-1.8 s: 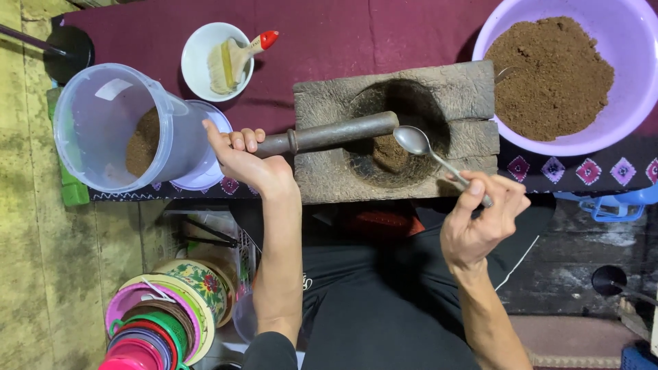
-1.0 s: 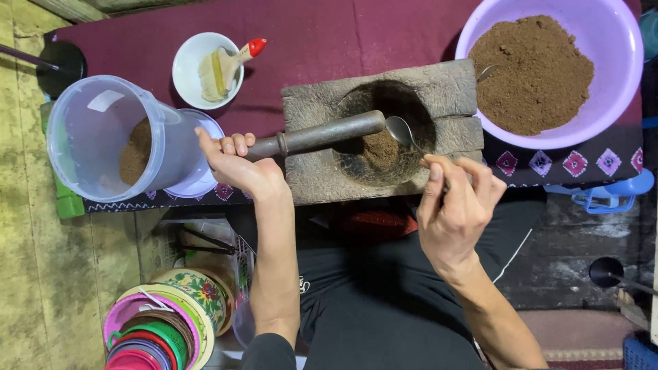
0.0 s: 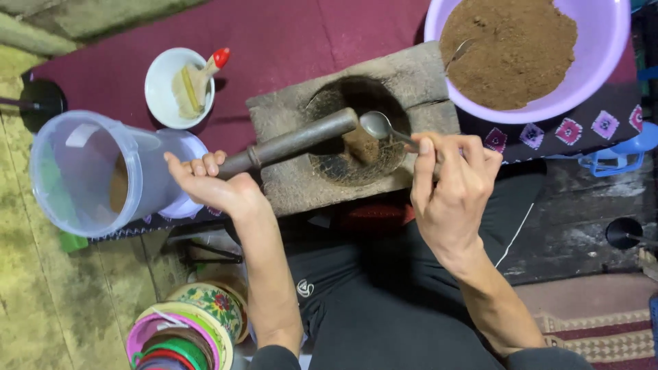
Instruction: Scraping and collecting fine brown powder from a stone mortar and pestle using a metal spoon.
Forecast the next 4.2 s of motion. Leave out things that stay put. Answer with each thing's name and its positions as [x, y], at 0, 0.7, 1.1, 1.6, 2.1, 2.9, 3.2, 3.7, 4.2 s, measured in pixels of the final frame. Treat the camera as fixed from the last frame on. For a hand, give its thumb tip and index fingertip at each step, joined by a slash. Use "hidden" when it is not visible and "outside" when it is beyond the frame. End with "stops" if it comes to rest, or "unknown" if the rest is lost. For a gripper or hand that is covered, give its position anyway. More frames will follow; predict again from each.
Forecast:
metal spoon: [402, 138] [401, 133] [425, 107] [385, 127] [414, 117] [410, 113] [416, 111] [387, 126] [424, 110]
right hand: [427, 139]/[412, 140] [408, 129]/[399, 131] [451, 99]/[437, 105] [395, 117]/[386, 128] [427, 109]/[416, 115] [426, 110]/[418, 116] [436, 111]/[423, 116] [399, 118]/[390, 124] [447, 99]/[434, 109]

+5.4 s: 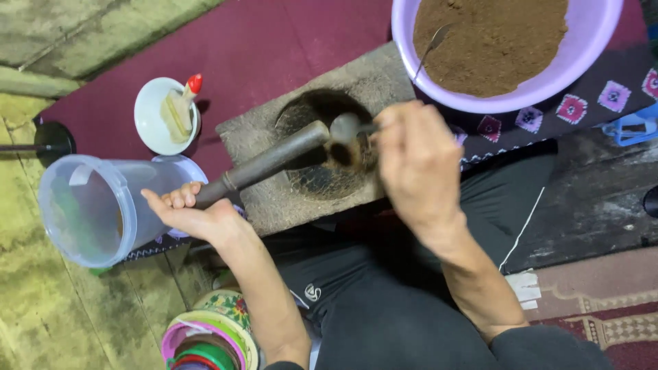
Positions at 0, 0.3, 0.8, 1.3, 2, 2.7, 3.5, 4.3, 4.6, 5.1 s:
metal spoon: [370, 127] [360, 138] [375, 139] [371, 162] [363, 168] [343, 146] [370, 155] [378, 154] [372, 153] [370, 156]
left hand: [146, 191]/[171, 209] [144, 188]/[167, 203] [152, 176]/[167, 191] [150, 180]/[157, 191] [152, 182]/[156, 190] stops
right hand: [389, 117]/[383, 127] [376, 126]/[374, 132] [405, 159]/[388, 147] [399, 196]/[384, 181] [382, 202]/[372, 183] [359, 189]/[351, 169] [397, 177]/[383, 163] [403, 169]/[390, 163] [396, 163]/[384, 161] [393, 162]/[380, 156]

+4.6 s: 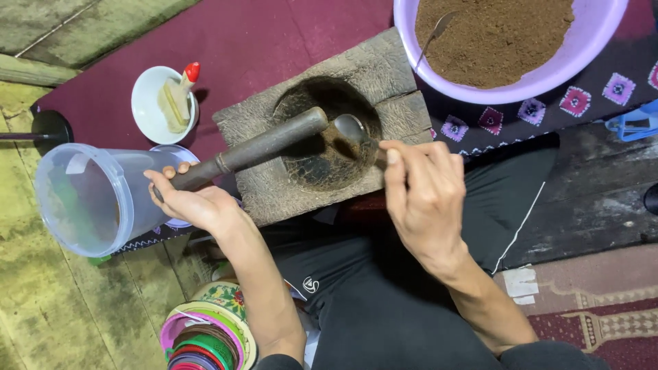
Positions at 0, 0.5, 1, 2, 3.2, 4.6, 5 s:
dark metal pestle: [246, 154] [245, 154] [244, 155] [240, 187] stops
metal spoon: [371, 142] [369, 145] [378, 138] [383, 166] [353, 191] [367, 173] [354, 182]
left hand: [150, 173]/[153, 180] [150, 173]/[156, 180] [144, 166]/[172, 165] [155, 190]/[177, 204] [165, 197]/[182, 211] [160, 202]/[177, 215] [157, 204]/[181, 219]
right hand: [396, 153]/[383, 150] [392, 150]/[379, 145] [401, 139]/[389, 139] [412, 186]/[396, 172] [378, 238]/[368, 217] [384, 216]/[374, 194] [379, 224]/[368, 204]

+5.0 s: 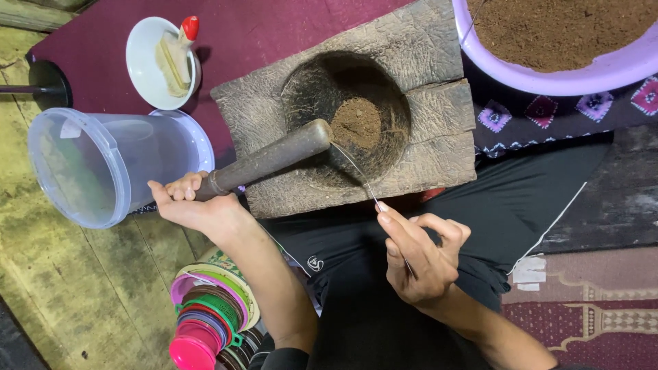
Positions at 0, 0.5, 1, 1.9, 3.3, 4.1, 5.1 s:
metal spoon: [369, 189] [366, 168] [364, 173] [378, 164] [381, 187] [385, 176] [367, 169]
left hand: [153, 184]/[179, 203] [160, 182]/[176, 201] [157, 185]/[175, 202] [157, 185]/[178, 205] [155, 184]/[173, 202] [150, 186]/[171, 206] [134, 195]/[169, 209]
right hand: [394, 243]/[383, 216] [378, 212]/[369, 185] [376, 212]/[364, 188] [391, 202]/[382, 178] [397, 227]/[386, 206] [404, 202]/[388, 186] [370, 195]/[367, 175]

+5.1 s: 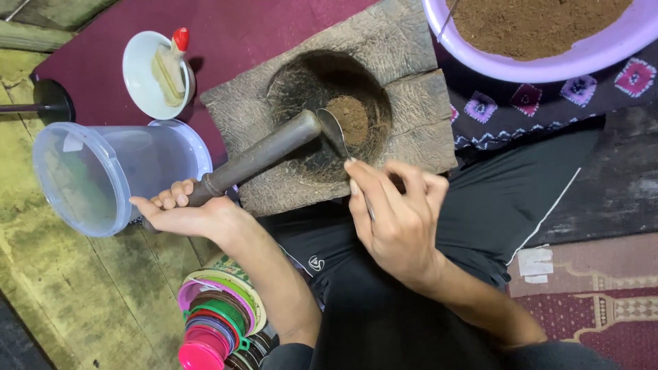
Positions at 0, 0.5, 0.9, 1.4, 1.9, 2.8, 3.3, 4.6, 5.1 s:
metal spoon: [347, 158] [356, 167] [356, 173] [360, 168] [367, 167] [361, 161] [345, 151] [366, 183] [362, 184]
left hand: [132, 200]/[166, 212] [134, 199]/[168, 209] [142, 194]/[165, 207] [141, 195]/[164, 208] [141, 195]/[164, 207] [143, 196]/[162, 208] [144, 198]/[162, 211] [140, 192]/[161, 204] [140, 189]/[161, 202]
right hand: [352, 183]/[348, 165] [369, 191]/[359, 174] [368, 198]/[355, 184] [375, 197]/[362, 183] [385, 195]/[370, 184] [383, 189]/[367, 176] [365, 174]/[351, 163] [390, 199]/[380, 189] [387, 207]/[377, 196]

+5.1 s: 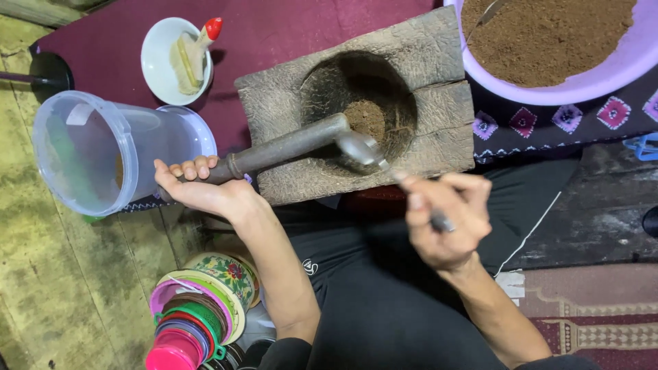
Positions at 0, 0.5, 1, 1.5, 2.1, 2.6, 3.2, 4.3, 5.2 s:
metal spoon: [395, 173] [409, 161] [397, 179] [388, 176] [386, 178] [384, 168] [380, 164] [383, 152] [394, 147]
left hand: [159, 163]/[178, 178] [160, 161]/[182, 177] [180, 158]/[193, 178] [179, 159]/[191, 180] [181, 160]/[190, 182] [183, 164]/[191, 190] [183, 165]/[193, 191] [181, 161]/[191, 186] [180, 160]/[191, 187]
right hand: [417, 195]/[407, 185] [429, 187]/[417, 176] [415, 227]/[408, 206] [404, 221]/[396, 202] [402, 221]/[391, 203] [400, 213]/[386, 196] [392, 207]/[380, 191] [390, 184]/[380, 171] [404, 183]/[392, 170]

